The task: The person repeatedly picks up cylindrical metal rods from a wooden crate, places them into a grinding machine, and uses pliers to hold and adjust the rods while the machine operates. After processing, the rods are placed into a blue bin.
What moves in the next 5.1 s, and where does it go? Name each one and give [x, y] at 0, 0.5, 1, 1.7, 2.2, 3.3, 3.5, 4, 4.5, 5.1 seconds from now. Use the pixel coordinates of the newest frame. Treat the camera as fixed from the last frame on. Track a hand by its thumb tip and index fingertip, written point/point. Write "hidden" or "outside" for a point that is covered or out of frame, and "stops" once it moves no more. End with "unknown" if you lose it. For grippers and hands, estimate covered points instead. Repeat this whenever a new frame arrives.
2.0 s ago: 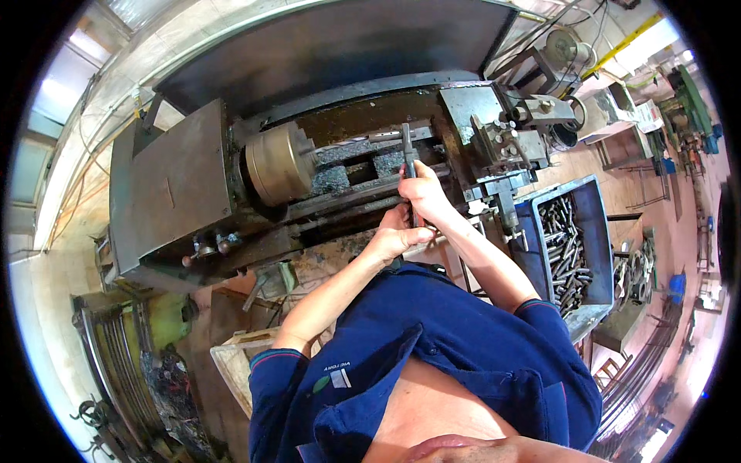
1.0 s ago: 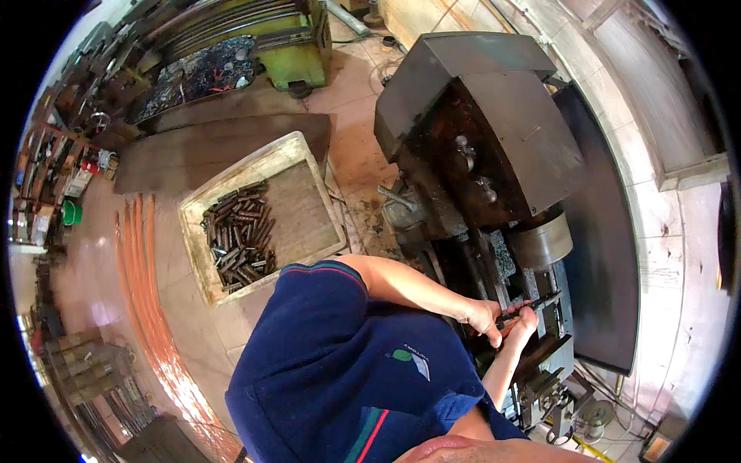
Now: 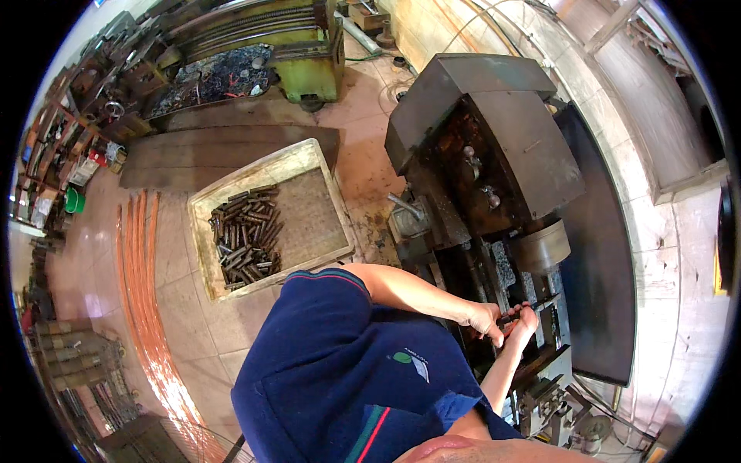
red-handled pliers: [523, 311] [530, 315] [530, 316] [530, 316] [531, 305] [524, 302] [521, 288] [518, 343] [459, 418] outside
short hollow metal rod: [549, 285] [547, 292] [545, 294] [546, 293] [547, 285] [545, 285] [545, 271] [546, 332] [476, 424] hidden
left hand: [497, 347]/[497, 338] [491, 349]/[497, 342] [491, 349]/[495, 342] [491, 348]/[494, 342] [488, 341]/[488, 334] [491, 332]/[490, 326] [491, 322]/[490, 316] [468, 354]/[486, 346] [416, 396]/[453, 390] [412, 397]/[422, 393]
right hand: [523, 307]/[525, 302] [515, 312]/[517, 313] [511, 310]/[513, 312] [514, 309]/[515, 311] [515, 302]/[515, 305] [503, 290]/[501, 296] [498, 275]/[499, 282] [508, 336]/[510, 337] [453, 410]/[464, 406] outside

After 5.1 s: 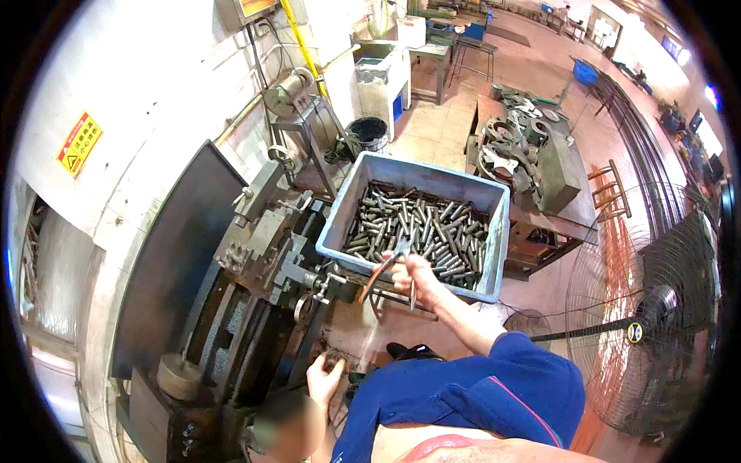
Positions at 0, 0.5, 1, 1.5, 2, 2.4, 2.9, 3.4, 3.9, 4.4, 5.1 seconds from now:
red-handled pliers: [396, 262] [331, 343] [302, 394] [305, 409] [305, 404] [288, 428] [292, 435] [296, 423] [290, 397] [242, 334] [220, 323]
short hollow metal rod: hidden hidden hidden hidden hidden outside [269, 447] [276, 436] [269, 400] [219, 332] [199, 324]
left hand: [341, 363]/[334, 355] [308, 412]/[315, 423] outside outside outside outside [265, 458]/[270, 451] [266, 446]/[272, 440] [301, 425]/[293, 414] [291, 364]/[274, 350] [258, 343]/[254, 331]
right hand: [398, 259]/[384, 258] [340, 347]/[325, 350] [298, 391]/[295, 398] [295, 408]/[302, 409] [296, 401]/[303, 407] [292, 430]/[290, 431] [311, 445]/[311, 437] [317, 437]/[312, 427] [304, 413]/[297, 408] [249, 350]/[246, 345] [226, 338]/[225, 330]

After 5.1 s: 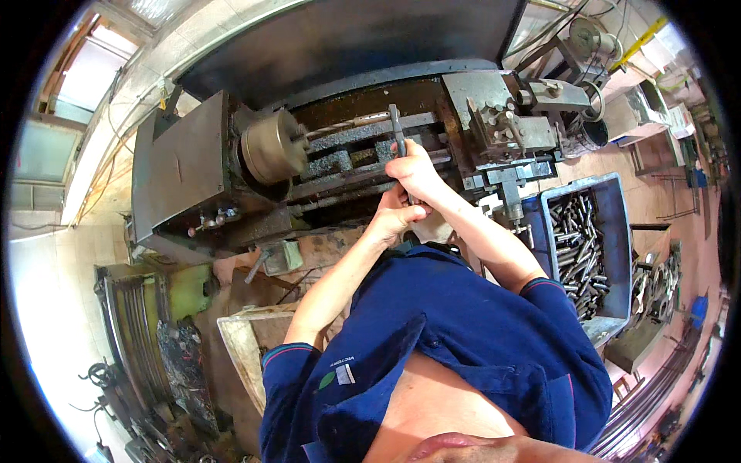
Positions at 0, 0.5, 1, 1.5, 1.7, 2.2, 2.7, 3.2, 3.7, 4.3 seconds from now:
red-handled pliers: [401, 144] [363, 150] [375, 148] [370, 147] [370, 149] [365, 149] [353, 148] [367, 147] [380, 147] [404, 148]
short hollow metal rod: [373, 118] [335, 128] [348, 127] [345, 127] [345, 127] [339, 129] [329, 129] [338, 127] [354, 125] [384, 119]
left hand: [428, 211]/[422, 187] [397, 219]/[395, 192] [400, 222]/[401, 198] [394, 222]/[397, 201] [399, 222]/[401, 198] [391, 222]/[395, 201] [383, 215]/[388, 203] [393, 213]/[396, 206] [400, 215]/[402, 203] [411, 224]/[414, 205]
right hand: [390, 165]/[392, 152] [357, 175]/[363, 165] [366, 173]/[371, 165] [360, 174]/[367, 166] [363, 173]/[369, 164] [357, 175]/[364, 166] [349, 172]/[354, 165] [359, 168]/[363, 166] [366, 169]/[373, 164] [387, 167]/[395, 163]

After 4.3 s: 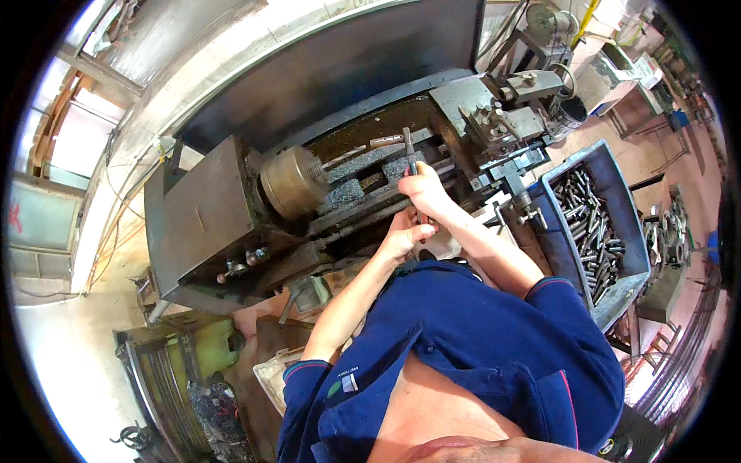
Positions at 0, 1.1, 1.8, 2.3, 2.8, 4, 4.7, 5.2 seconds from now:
red-handled pliers: [412, 163] [503, 238] [544, 227] [459, 270] [417, 307] [378, 342] [405, 313] [429, 240]
short hollow metal rod: [388, 140] [527, 215] hidden hidden hidden hidden hidden hidden
short hollow metal rod: hidden hidden hidden hidden hidden [333, 340] [377, 309] [405, 218]
left hand: [434, 231]/[431, 215] [462, 284]/[462, 247] [426, 313]/[410, 298] [348, 383]/[341, 379] [326, 388]/[323, 386] [322, 353]/[325, 349] [362, 313]/[366, 310] [436, 312]/[426, 282]
right hand: [400, 184]/[406, 179] [497, 250]/[491, 236] [562, 224]/[534, 211] [476, 261]/[444, 259] [420, 306]/[404, 297] [400, 360]/[389, 351] [413, 338]/[416, 329] [422, 262]/[419, 255]

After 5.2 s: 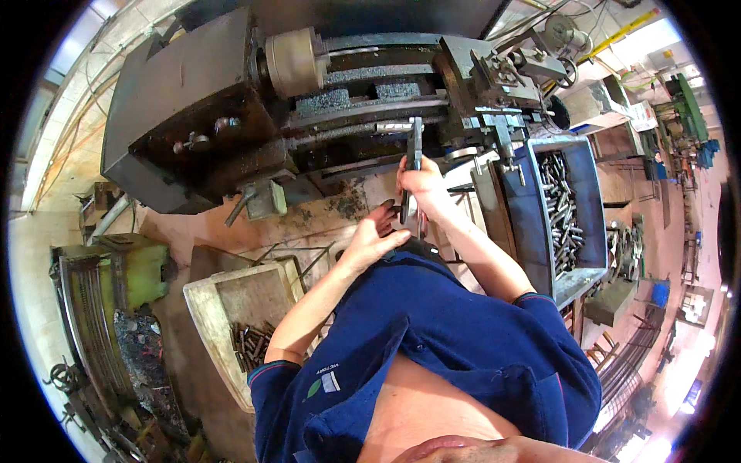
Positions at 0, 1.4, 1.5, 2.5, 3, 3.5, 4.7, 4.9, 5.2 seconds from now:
red-handled pliers: [415, 155] [385, 81] [383, 81] [382, 80] [385, 76] [375, 78] [445, 99] [472, 130] [501, 179]
short hollow metal rod: [396, 127] [364, 59] [362, 59] [361, 60] [363, 55] [351, 59] [442, 67] [483, 104] [524, 163]
left hand: [407, 234]/[399, 203] [398, 140]/[394, 132] [399, 140]/[395, 132] [406, 142]/[403, 132] [410, 137]/[404, 131] [405, 139]/[398, 130] [440, 164]/[428, 130] [446, 186]/[442, 140] [466, 228]/[464, 179]
right hand: [402, 176]/[400, 169] [365, 100]/[372, 97] [368, 100]/[374, 98] [372, 99]/[376, 97] [375, 94]/[378, 95] [367, 99]/[372, 97] [433, 116]/[430, 99] [456, 144]/[457, 122] [491, 188]/[488, 172]

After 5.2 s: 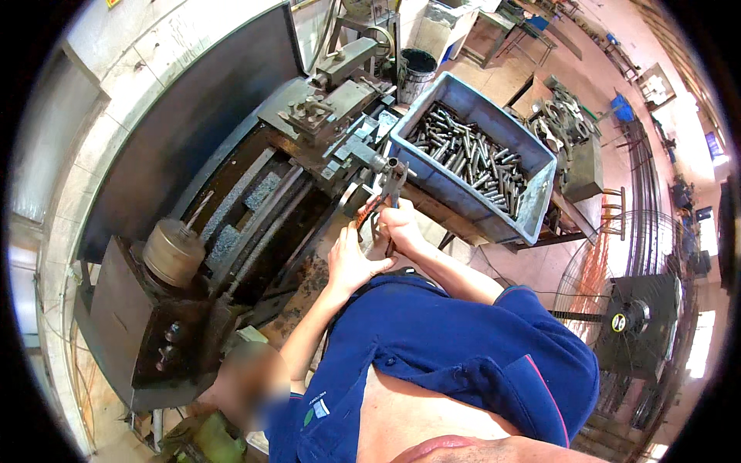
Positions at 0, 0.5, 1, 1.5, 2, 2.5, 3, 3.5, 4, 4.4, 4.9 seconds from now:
red-handled pliers: [387, 197] [432, 203] [433, 220] [454, 172] [394, 219] [349, 275] [340, 326] [325, 358] [325, 371] [327, 340] [339, 265]
short hollow metal rod: [395, 166] [430, 180] [435, 198] [369, 215] [302, 337] hidden hidden hidden hidden hidden hidden
short hollow metal rod: hidden hidden hidden hidden hidden hidden hidden [336, 436] [302, 385] [304, 349] [309, 258]
left hand: [390, 260]/[359, 223] [425, 204]/[420, 196] [431, 192]/[426, 192] [382, 221]/[378, 211] [312, 338]/[306, 335] [367, 442]/[360, 444] [373, 434]/[369, 437] [337, 443]/[339, 436] [308, 396]/[306, 387] [302, 359]/[304, 351] [357, 318]/[350, 303]
right hand: [384, 213]/[370, 203] [436, 222]/[421, 218] [435, 236]/[420, 230] [460, 175]/[444, 170] [407, 212]/[380, 222] [353, 270]/[337, 279] [341, 325]/[332, 329] [335, 359]/[324, 362] [354, 380]/[343, 371] [352, 356]/[345, 343] [348, 286]/[342, 282]

